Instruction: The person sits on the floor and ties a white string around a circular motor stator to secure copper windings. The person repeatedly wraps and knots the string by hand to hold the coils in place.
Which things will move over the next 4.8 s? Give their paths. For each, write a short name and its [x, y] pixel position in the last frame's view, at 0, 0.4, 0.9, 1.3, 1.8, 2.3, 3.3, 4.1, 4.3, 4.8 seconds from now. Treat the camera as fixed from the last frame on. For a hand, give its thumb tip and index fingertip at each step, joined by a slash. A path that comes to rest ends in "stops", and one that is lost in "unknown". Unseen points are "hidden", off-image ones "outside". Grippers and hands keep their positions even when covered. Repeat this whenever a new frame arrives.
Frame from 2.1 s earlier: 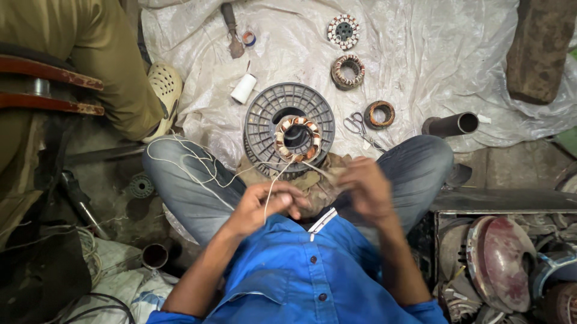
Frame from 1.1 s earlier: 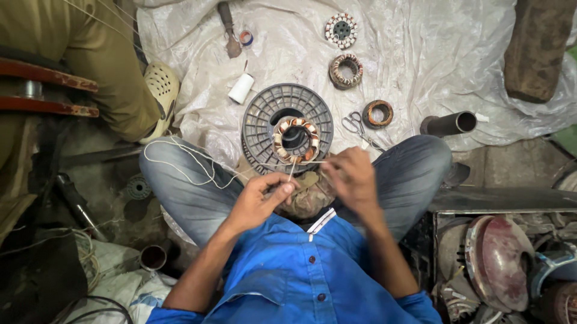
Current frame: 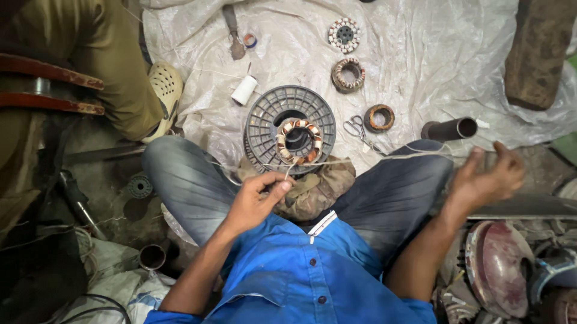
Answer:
white string: [316, 164] [301, 166] [313, 165] [314, 162] [294, 166] [303, 149] [302, 150] [306, 159] [337, 161] [311, 163]
left hand: [288, 185]/[294, 183] [292, 187]/[297, 185] [290, 187]/[296, 185] [285, 192]/[291, 191] [288, 182]/[302, 180] [285, 118]/[282, 109] [295, 164]/[292, 152] stops
right hand: [484, 146]/[495, 146] [321, 174]/[328, 165] [390, 155]/[397, 144] [393, 150]/[394, 154] [307, 185]/[308, 174] [305, 175]/[309, 170] [310, 163]/[312, 159] [320, 172]/[321, 168] [413, 155]/[412, 156] [311, 175]/[321, 162]

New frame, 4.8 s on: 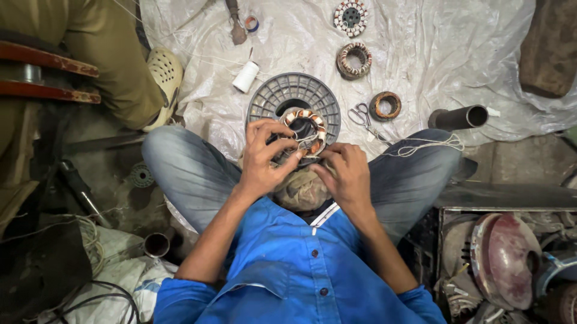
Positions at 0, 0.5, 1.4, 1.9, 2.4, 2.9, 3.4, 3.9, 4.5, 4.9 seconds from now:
white string: [311, 155] [347, 154] [296, 169] [305, 173] [295, 175] [299, 173] [302, 172] [298, 170] [295, 176] [301, 207]
left hand: [296, 154]/[293, 146] [297, 148]/[293, 144] [299, 144]/[295, 138] [295, 157]/[295, 145] [296, 158]/[300, 144] [294, 159]/[299, 146] [297, 155]/[298, 148] [295, 160]/[297, 145] [296, 159]/[302, 144] [298, 208]/[303, 195]
right hand: [311, 167]/[321, 153] [428, 152]/[436, 151] [295, 181]/[293, 180] [308, 189]/[293, 197] [289, 206]/[293, 199] [301, 198]/[300, 196] [302, 190]/[296, 191] [303, 190]/[298, 191] [292, 205]/[296, 203] [317, 218]/[316, 214]

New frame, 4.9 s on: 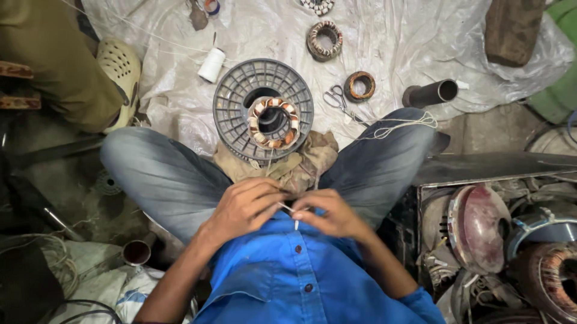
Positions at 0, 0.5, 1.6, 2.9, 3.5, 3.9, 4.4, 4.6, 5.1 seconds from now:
white string: [281, 203] [276, 179] [197, 145] [215, 145] [192, 151] [213, 150] [204, 166] [198, 154] [215, 154]
left hand: [278, 205]/[282, 192] [281, 206]/[276, 181] [26, 166]/[45, 175] [125, 160]/[133, 152] [277, 184]/[274, 170] [284, 182]/[279, 176] [292, 203]/[289, 192] [277, 178]/[268, 159] [280, 169]/[282, 166]
right hand: [299, 213]/[298, 209] [292, 195]/[295, 186] [367, 121]/[371, 119] [331, 144]/[333, 138] [296, 175]/[296, 166] [307, 156]/[301, 149] [318, 143]/[317, 136] [299, 163]/[300, 152] [305, 161]/[308, 157]

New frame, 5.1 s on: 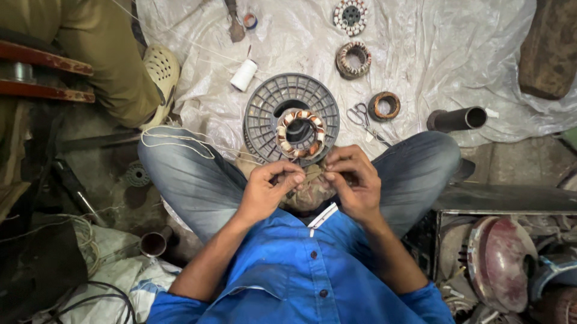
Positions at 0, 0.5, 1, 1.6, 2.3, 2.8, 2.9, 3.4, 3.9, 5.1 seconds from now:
white string: [243, 157] [202, 149] [204, 150] [220, 151] [295, 183] [294, 165] [291, 167] [293, 165] [295, 164] [313, 158]
left hand: [302, 178]/[304, 175] [294, 162]/[290, 142] [292, 164]/[289, 148] [299, 182]/[298, 174] [309, 236]/[312, 238] [287, 180]/[298, 184] [290, 182]/[300, 185] stops
right hand: [327, 173]/[331, 169] [330, 145]/[333, 142] [319, 152]/[323, 149] [315, 161]/[319, 145] [327, 207]/[305, 197] [451, 142]/[470, 135] [406, 150]/[414, 137] [347, 166]/[349, 162] [334, 171]/[342, 155] [426, 143]/[437, 134]

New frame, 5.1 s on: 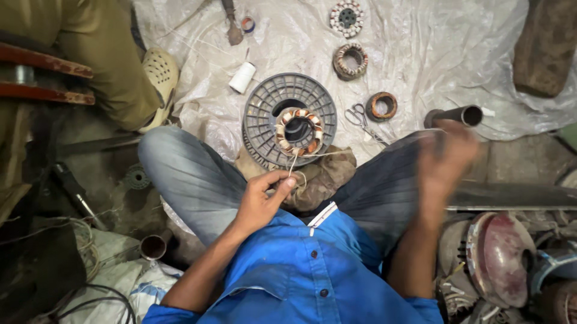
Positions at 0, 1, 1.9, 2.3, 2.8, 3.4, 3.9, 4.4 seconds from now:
white string: [311, 156] [298, 163] [291, 139] [291, 137] [284, 127] [295, 131] [302, 148] [387, 149]
left hand: [292, 182]/[297, 179] [295, 171]/[306, 169] [291, 159]/[286, 143] [294, 157]/[287, 142] [268, 136]/[264, 126] [297, 162]/[296, 146] stops
right hand: [422, 138]/[433, 129] [302, 175]/[302, 168] [300, 148]/[304, 144] [301, 146]/[305, 142] [301, 135]/[306, 131] [301, 127]/[307, 121] [315, 160]/[328, 143] [482, 138]/[486, 146]

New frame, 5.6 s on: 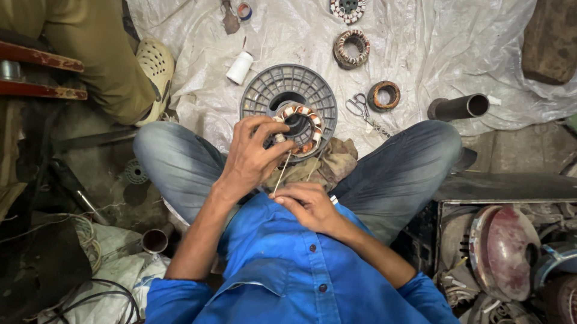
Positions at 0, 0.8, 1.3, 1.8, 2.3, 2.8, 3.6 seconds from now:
white string: [283, 171] [316, 176] [280, 154] [286, 170] [255, 154] [248, 147] [244, 151]
left hand: [283, 155]/[291, 143] [302, 200]/[299, 176] [204, 163]/[211, 158] [285, 204]/[285, 192] [257, 178]/[246, 152] [149, 153]/[138, 147] [236, 164]/[203, 143]
right hand: [278, 200]/[274, 196] [361, 184]/[361, 179] [366, 153]/[369, 147] [305, 198]/[305, 190] [307, 177]/[310, 170] [358, 147]/[361, 142] [327, 168]/[331, 162]

